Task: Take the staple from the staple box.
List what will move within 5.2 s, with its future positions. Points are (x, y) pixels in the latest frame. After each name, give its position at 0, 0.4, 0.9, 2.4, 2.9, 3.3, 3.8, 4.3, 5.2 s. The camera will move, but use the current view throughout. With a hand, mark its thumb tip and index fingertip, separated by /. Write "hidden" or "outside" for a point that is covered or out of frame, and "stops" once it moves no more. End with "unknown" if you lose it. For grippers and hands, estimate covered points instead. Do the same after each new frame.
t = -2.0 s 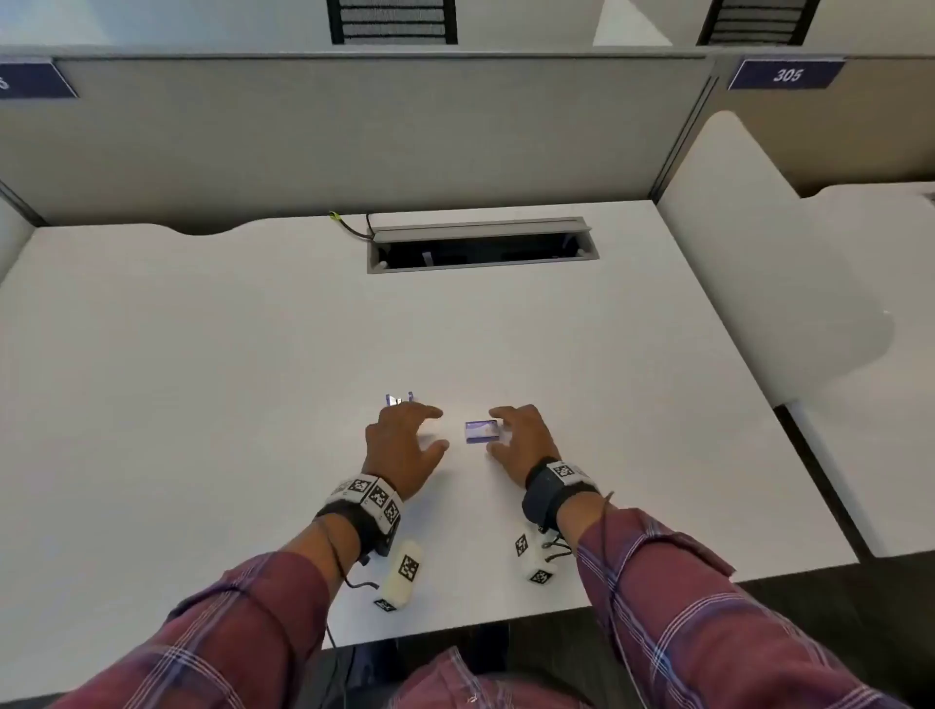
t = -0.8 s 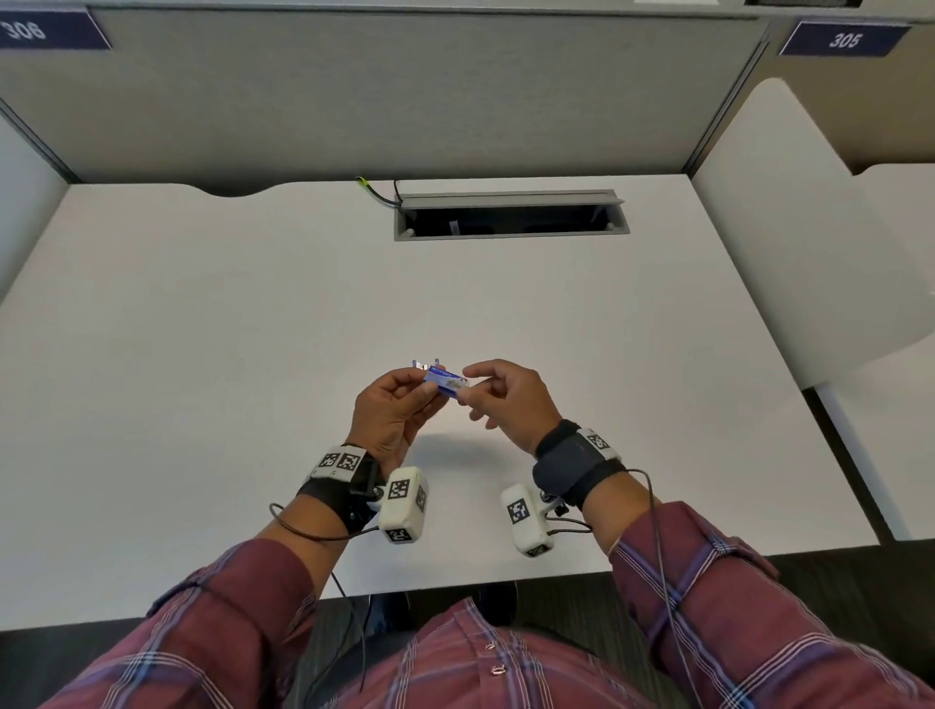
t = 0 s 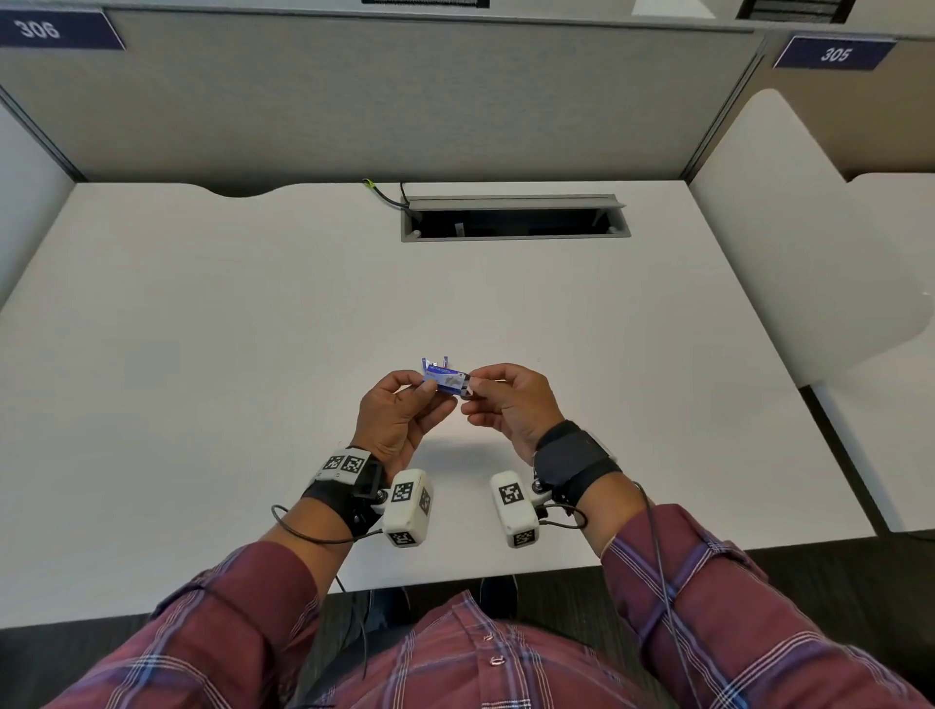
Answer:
small blue and white staple box: (447, 380) (445, 383) (434, 389) (427, 397) (431, 397) (436, 406) (456, 408) (473, 403) (471, 400)
short strip of staples: hidden hidden hidden (473, 382) (466, 415) (497, 416) (531, 418) hidden hidden
left hand: (431, 385)/(424, 383) (433, 384)/(427, 388) (425, 390)/(412, 391) (417, 396)/(406, 398) (422, 398)/(416, 391) (426, 408)/(417, 400) (449, 410)/(437, 402) (466, 407)/(457, 390) (466, 404)/(459, 391)
right hand: (473, 383)/(471, 381) (464, 384)/(470, 384) (469, 394)/(466, 381) (479, 391)/(483, 392) (467, 418)/(462, 408) (531, 420)/(524, 419) (532, 421)/(538, 411) (502, 402)/(495, 396) (491, 401)/(502, 402)

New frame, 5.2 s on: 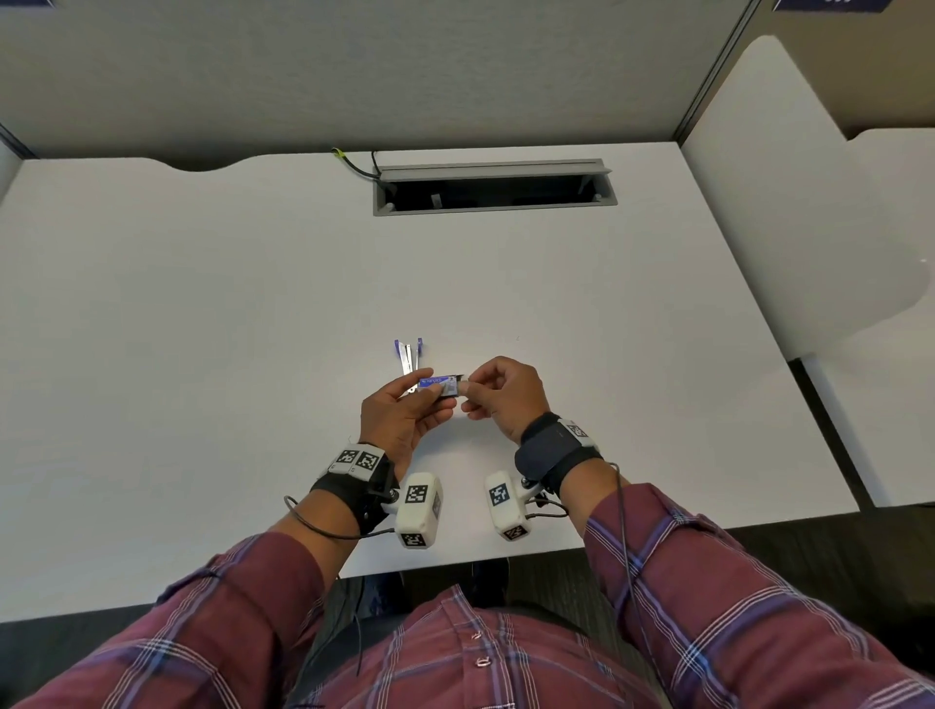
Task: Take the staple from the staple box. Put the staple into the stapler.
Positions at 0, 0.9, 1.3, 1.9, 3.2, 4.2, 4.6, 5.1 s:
small blue and white staple box: (440, 386) (437, 386) (507, 362) (526, 368) stops
small blue and metal stapler: (409, 360) (409, 360) (409, 360) (409, 360) (382, 359) (395, 401) (401, 404) (381, 393)
left hand: (437, 389)/(430, 376) (436, 390)/(428, 372) (411, 394)/(411, 391) (381, 400)/(377, 393) (365, 381)/(369, 386) (402, 403)/(409, 397) (404, 408)/(414, 402) (375, 377)/(382, 370)
right hand: (462, 385)/(474, 386) (452, 386)/(460, 388) (518, 366)/(523, 360) (544, 369)/(546, 366) (383, 379)/(396, 380) (409, 387)/(409, 388) (414, 390)/(414, 400) (415, 397)/(418, 391)

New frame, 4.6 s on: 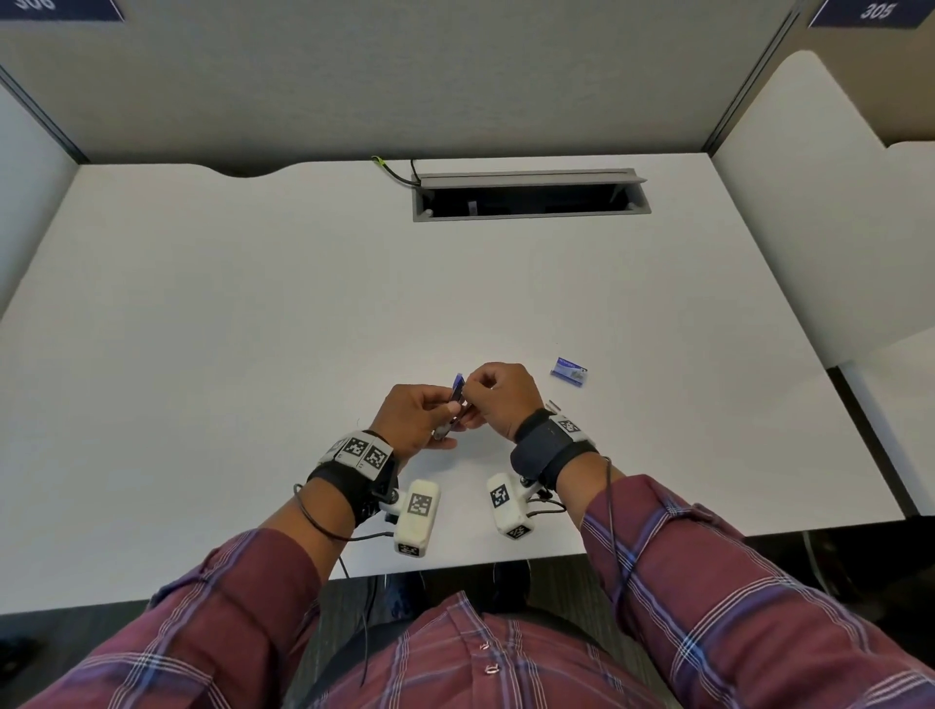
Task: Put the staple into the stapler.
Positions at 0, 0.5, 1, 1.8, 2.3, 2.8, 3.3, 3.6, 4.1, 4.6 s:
small blue and metal stapler: (456, 402) (436, 391) (452, 386) (444, 417) (438, 416) (436, 419) (442, 423) (443, 421) (447, 415) (439, 407)
left hand: (455, 406)/(463, 401) (427, 375)/(434, 369) (415, 395)/(425, 393) (449, 387)/(468, 408) (448, 385)/(453, 413) (450, 378)/(448, 413) (451, 388)/(462, 421) (443, 406)/(467, 422) (447, 408)/(468, 406) (444, 402)/(446, 402)
right hand: (466, 389)/(466, 399) (466, 396)/(468, 390) (487, 372)/(493, 360) (467, 381)/(462, 366) (541, 386)/(533, 383) (559, 405)/(558, 403) (545, 408)/(549, 414) (528, 388)/(528, 388) (459, 401)/(444, 398) (457, 411)/(440, 410)

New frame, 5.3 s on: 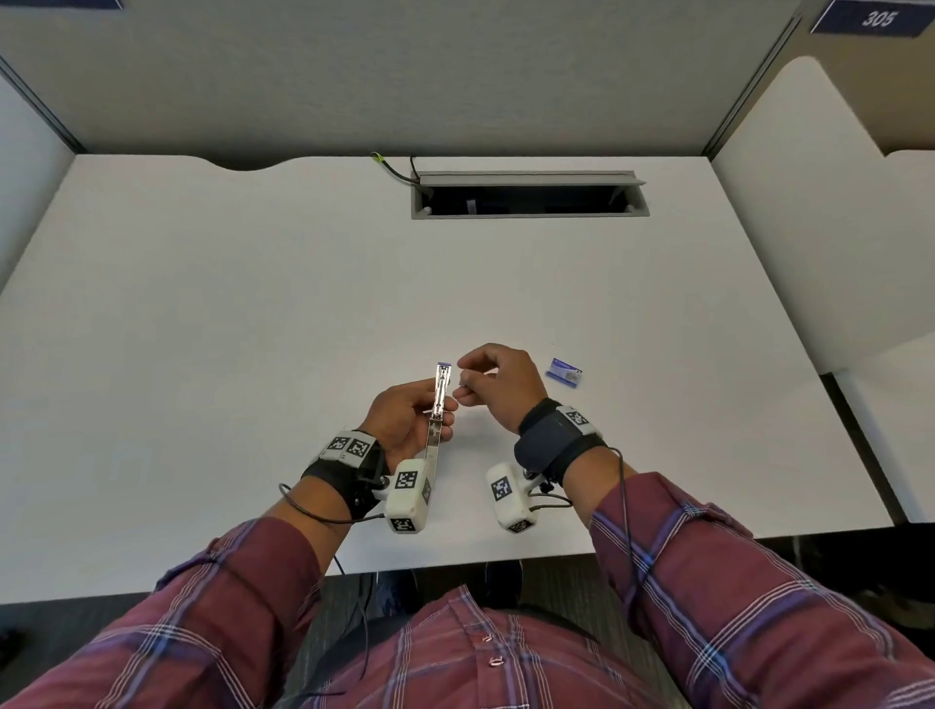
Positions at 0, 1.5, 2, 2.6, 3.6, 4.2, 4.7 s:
left hand: (437, 403)/(453, 390) (441, 418)/(465, 411) (439, 414)/(460, 404) (441, 412)/(457, 404) (447, 404)/(469, 394) (439, 408)/(453, 397) (426, 399)/(439, 391)
right hand: (468, 376)/(461, 369) (460, 402)/(453, 403) (476, 394)/(457, 390) (435, 396)/(441, 394) (445, 395)/(446, 394) (460, 402)/(454, 380) (445, 440)/(439, 400)

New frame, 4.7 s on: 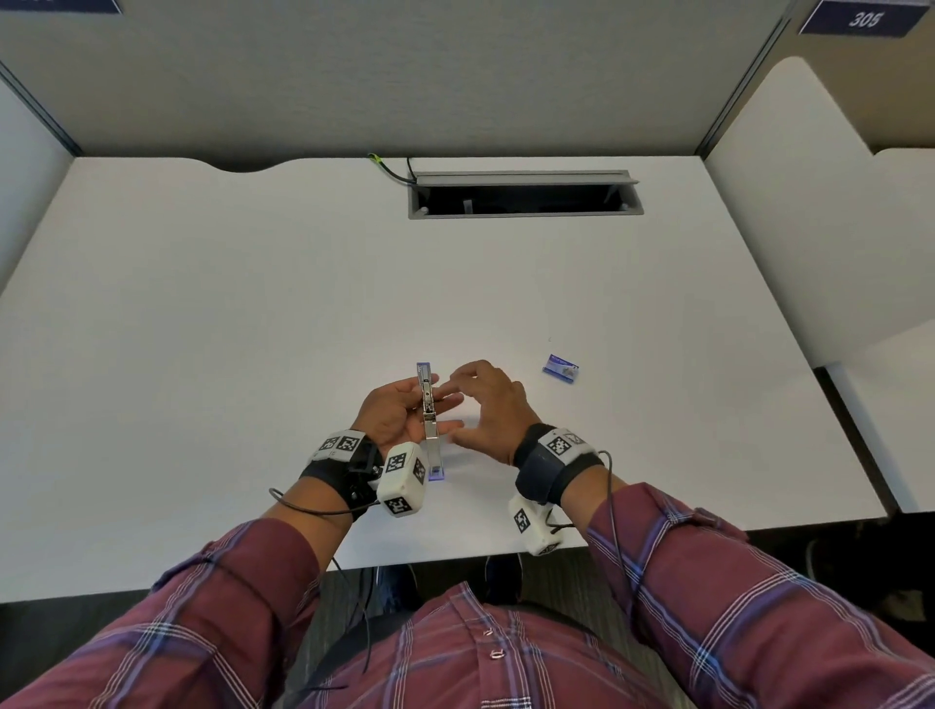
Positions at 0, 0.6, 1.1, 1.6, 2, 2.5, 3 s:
small blue and metal stapler: (430, 420) (442, 386) (460, 401) (468, 380) (467, 383) (484, 342) (484, 345)
left hand: (425, 395)/(438, 387) (433, 398)/(454, 388) (453, 389)/(476, 396) (445, 396)/(463, 405) (431, 399)/(440, 403) (383, 421)/(356, 368) (379, 411)/(359, 366)
right hand: (444, 435)/(438, 395) (443, 390)/(458, 359) (459, 380)/(459, 386) (459, 378)/(473, 390) (455, 389)/(473, 389) (474, 344)/(494, 352) (469, 348)/(496, 352)

